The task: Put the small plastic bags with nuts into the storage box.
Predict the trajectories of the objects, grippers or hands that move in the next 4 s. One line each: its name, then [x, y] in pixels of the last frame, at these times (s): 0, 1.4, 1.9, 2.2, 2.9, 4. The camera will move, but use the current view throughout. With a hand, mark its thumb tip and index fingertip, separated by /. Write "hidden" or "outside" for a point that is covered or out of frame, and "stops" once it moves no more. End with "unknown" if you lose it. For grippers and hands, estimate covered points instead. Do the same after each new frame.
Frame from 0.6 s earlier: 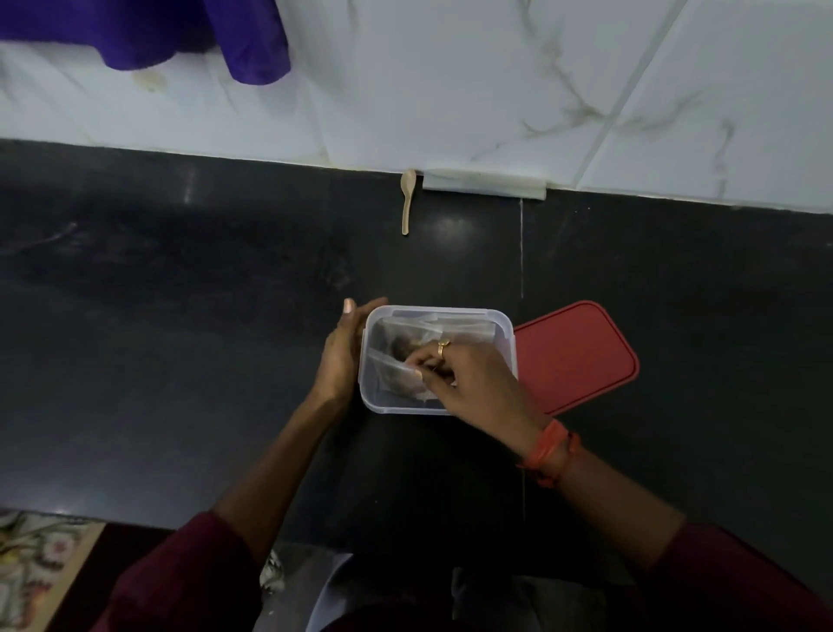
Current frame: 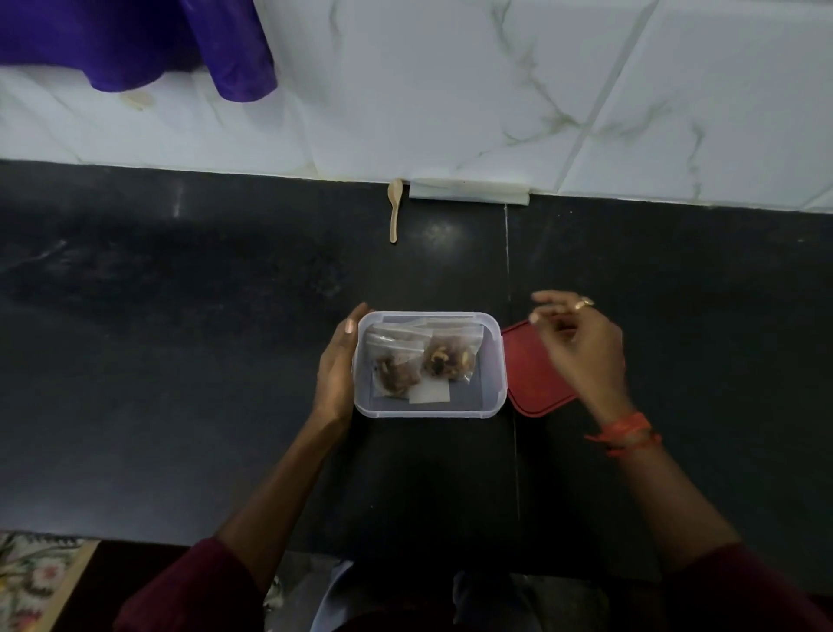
clear plastic storage box: [429, 365] [429, 365] [429, 365] hidden hidden [325, 197]
red plastic lid: [552, 361] [440, 381] [425, 367] [431, 364] [427, 358] [332, 173]
left hand: [360, 316]/[371, 310] [362, 329]/[365, 313] [366, 332]/[366, 313] [379, 321]/[378, 303] [359, 304]/[363, 300] [261, 149]/[282, 175]
right hand: [535, 318]/[534, 299] [375, 431]/[376, 405] [486, 351]/[502, 317] [496, 334]/[491, 301] [489, 312]/[488, 298] [376, 190]/[384, 158]

